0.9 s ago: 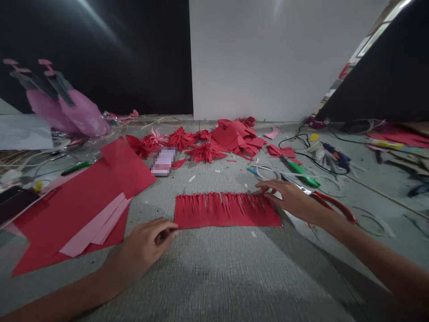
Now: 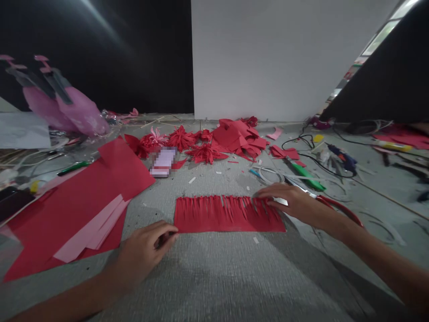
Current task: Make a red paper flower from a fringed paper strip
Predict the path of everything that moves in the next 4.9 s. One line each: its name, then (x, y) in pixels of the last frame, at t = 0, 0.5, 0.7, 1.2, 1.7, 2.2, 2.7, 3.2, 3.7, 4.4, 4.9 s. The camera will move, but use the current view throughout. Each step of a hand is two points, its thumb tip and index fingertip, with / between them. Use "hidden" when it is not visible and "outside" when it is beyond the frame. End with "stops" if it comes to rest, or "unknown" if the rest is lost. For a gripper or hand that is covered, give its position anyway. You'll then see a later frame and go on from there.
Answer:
red fringed paper strip: (228, 216) (228, 216) (228, 216) (228, 216) (228, 216) (228, 216) (223, 211) (211, 183) (190, 153) (199, 151) (209, 190)
left hand: (176, 235)/(178, 235) (175, 235)/(178, 234) (176, 235)/(178, 234) (174, 235)/(177, 234) (171, 234)/(177, 231) (171, 234)/(176, 234) (168, 216)/(173, 216) (168, 146)/(167, 145) (138, 59)/(121, 66) (184, 125)/(187, 120) (216, 167)/(217, 165)
right hand: (267, 201)/(257, 197) (273, 197)/(268, 192) (278, 198)/(274, 193) (278, 189)/(273, 186) (283, 229)/(282, 225) (276, 200)/(265, 192) (271, 217)/(271, 208) (245, 220)/(252, 206) (237, 167)/(243, 168) (231, 151)/(223, 150) (223, 172)/(220, 172)

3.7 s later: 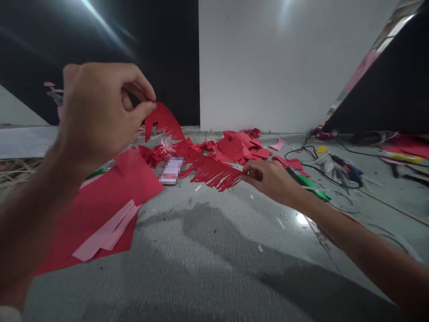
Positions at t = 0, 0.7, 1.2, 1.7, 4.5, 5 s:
red fringed paper strip: (198, 163) (206, 161) (214, 194) (230, 204) (245, 245) (245, 242)
left hand: (166, 98)/(150, 100) (195, 141)/(197, 137) (221, 174)/(221, 172) (225, 188)/(230, 184) (239, 229)/(250, 228) (240, 224)/(250, 216)
right hand: (240, 175)/(246, 177) (233, 161)/(226, 161) (226, 178)/(224, 178) (249, 201)/(224, 192) unknown

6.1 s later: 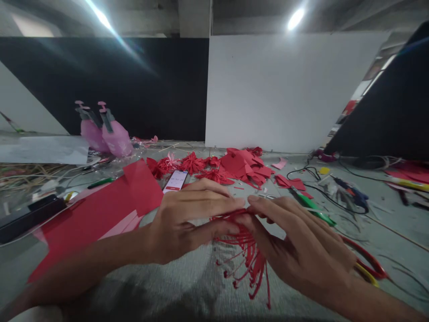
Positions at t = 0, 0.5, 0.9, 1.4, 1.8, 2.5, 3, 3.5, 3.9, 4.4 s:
red fringed paper strip: (247, 243) (236, 233) (228, 221) (223, 162) (231, 174) (225, 142) (234, 226) (210, 223) (213, 231) (212, 232)
left hand: (239, 229)/(252, 209) (234, 213)/(233, 188) (226, 196)/(229, 191) (224, 131)/(225, 129) (243, 150)/(247, 150) (241, 111)/(244, 112) (240, 297)/(250, 286) (213, 275)/(229, 267) (223, 285)/(230, 286) (224, 275)/(225, 272)
right hand: (250, 214)/(245, 205) (243, 204)/(238, 197) (241, 198)/(235, 185) (257, 166)/(249, 160) (280, 186)/(271, 178) (282, 203)/(275, 197) (289, 232)/(281, 222) (255, 234)/(245, 229) (243, 275)/(233, 263) (237, 283)/(226, 270)

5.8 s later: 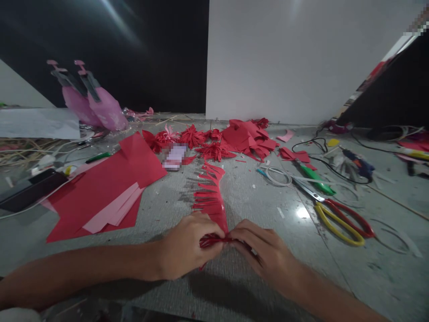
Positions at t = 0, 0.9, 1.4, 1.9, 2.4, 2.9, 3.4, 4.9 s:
red fringed paper strip: (213, 201) (213, 201) (214, 201) (208, 214) (210, 214) (222, 202) (227, 193) (229, 194)
left hand: (223, 244)/(225, 241) (225, 244)/(227, 242) (223, 241)/(228, 242) (222, 166)/(225, 168) (220, 169)/(220, 169) (216, 157)/(224, 149) (238, 222)/(243, 222) (245, 221)/(248, 218)
right hand: (235, 244)/(227, 241) (237, 247)/(229, 243) (238, 246)/(228, 240) (236, 253)/(224, 248) (239, 253)/(225, 248) (246, 238)/(239, 232) (248, 231)/(242, 226) (254, 223)/(248, 222)

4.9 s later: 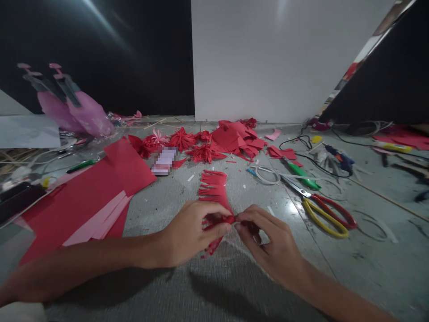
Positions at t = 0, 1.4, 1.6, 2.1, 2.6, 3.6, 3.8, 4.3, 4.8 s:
red fringed paper strip: (216, 199) (228, 211) (229, 212) (230, 212) (231, 213) (231, 215) stops

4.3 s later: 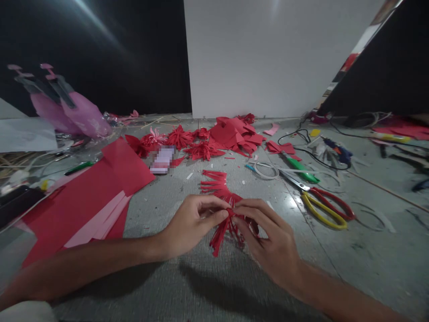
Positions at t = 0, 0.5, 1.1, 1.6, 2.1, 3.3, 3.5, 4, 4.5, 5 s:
red fringed paper strip: (228, 209) (228, 212) (230, 212) (230, 211) (228, 212) (227, 210) (225, 208) (208, 198) (196, 204) (201, 204)
left hand: (230, 213)/(235, 211) (228, 214)/(234, 214) (230, 219)/(233, 220) (235, 219)/(234, 215) (232, 215)/(233, 218) (229, 212)/(230, 208) (223, 213)/(229, 211) (206, 195)/(211, 189) (198, 185)/(207, 182) (202, 186)/(209, 182)
right hand: (241, 218)/(233, 213) (237, 219)/(233, 220) (235, 219)/(232, 224) (237, 216)/(234, 220) (236, 218)/(231, 216) (241, 218)/(234, 208) (244, 221)/(236, 211) (234, 208)/(235, 219) (210, 188)/(205, 192) (212, 186)/(208, 190)

